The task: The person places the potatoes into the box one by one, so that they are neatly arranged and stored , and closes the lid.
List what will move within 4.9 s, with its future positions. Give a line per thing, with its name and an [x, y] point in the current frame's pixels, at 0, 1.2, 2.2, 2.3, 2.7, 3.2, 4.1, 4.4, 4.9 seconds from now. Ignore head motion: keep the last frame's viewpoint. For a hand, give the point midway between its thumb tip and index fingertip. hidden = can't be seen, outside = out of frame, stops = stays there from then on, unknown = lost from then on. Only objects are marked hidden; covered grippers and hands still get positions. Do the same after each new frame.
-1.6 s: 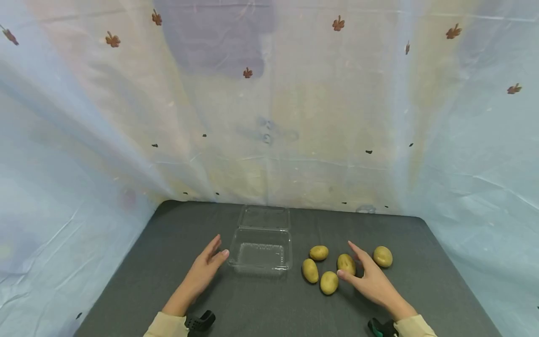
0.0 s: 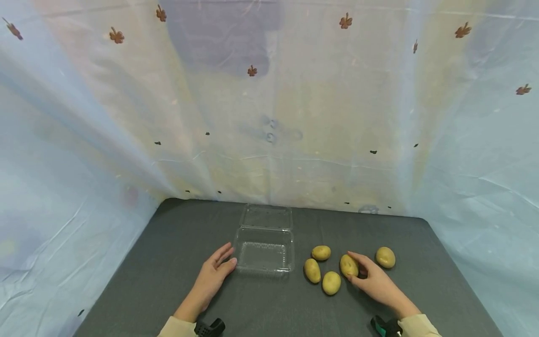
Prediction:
speckled yellow potato: [349, 266] [349, 263] [312, 240] [307, 239] [282, 240] [261, 245] [256, 253] [257, 253] [251, 250]
right hand: [344, 264] [345, 261] [309, 239] [303, 239] [278, 239] [256, 242] [251, 252] [254, 255] [248, 254]

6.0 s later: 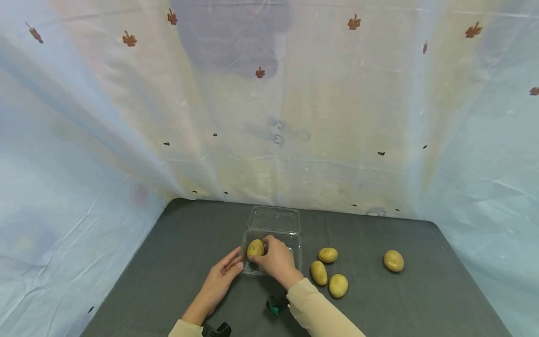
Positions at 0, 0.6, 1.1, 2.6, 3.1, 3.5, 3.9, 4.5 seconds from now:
right hand: [253, 250] [274, 240] [296, 242] [364, 248] [377, 249] [385, 252] [386, 257] [389, 260]

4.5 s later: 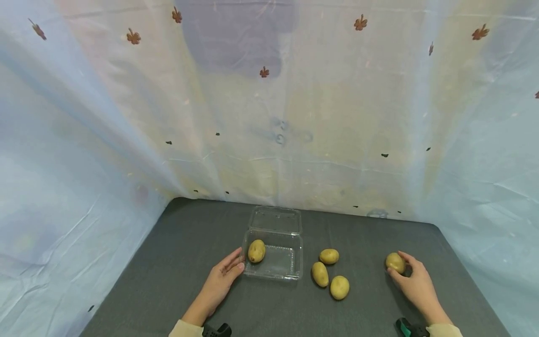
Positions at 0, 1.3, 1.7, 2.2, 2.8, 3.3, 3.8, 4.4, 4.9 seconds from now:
round brownish-yellow potato: [395, 263] [390, 258] [374, 249] [353, 243] [331, 241] [306, 242] [288, 245] [275, 249] [273, 253]
right hand: [391, 261] [387, 256] [369, 246] [348, 243] [327, 241] [302, 242] [282, 244] [269, 249] [267, 253]

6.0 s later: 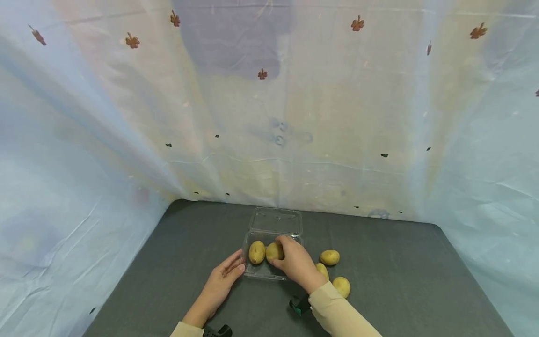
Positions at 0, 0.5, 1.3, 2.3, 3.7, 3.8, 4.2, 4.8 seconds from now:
right hand: [269, 251] [288, 246] [321, 256] [337, 276] [335, 290] [334, 290] [334, 290] [339, 280]

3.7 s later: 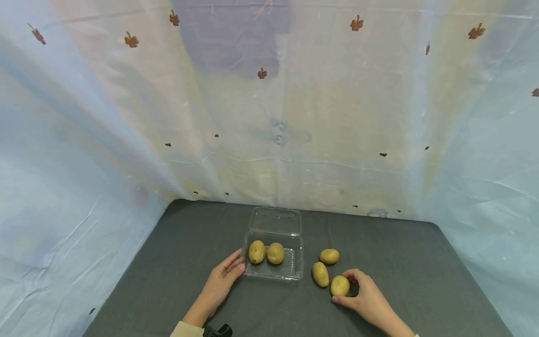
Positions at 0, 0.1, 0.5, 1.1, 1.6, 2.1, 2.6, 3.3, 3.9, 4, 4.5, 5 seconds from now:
pale yellow potato: [340, 286] [340, 286] [340, 286] [344, 277] [335, 266] [321, 257] [301, 252] [292, 250] stops
right hand: [334, 289] [334, 289] [334, 289] [338, 279] [330, 266] [316, 258] [295, 253] [286, 251] [284, 253] [283, 253] [283, 255] [290, 245]

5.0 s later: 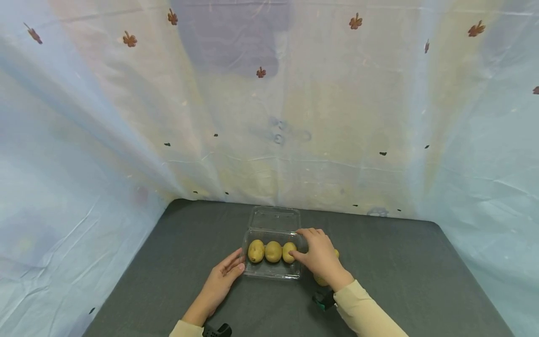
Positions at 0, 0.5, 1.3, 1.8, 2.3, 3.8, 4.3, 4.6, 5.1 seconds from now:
right hand: [289, 245] [311, 242] [323, 248] [325, 250] [324, 252] [326, 260] [326, 263] [327, 263] [324, 250]

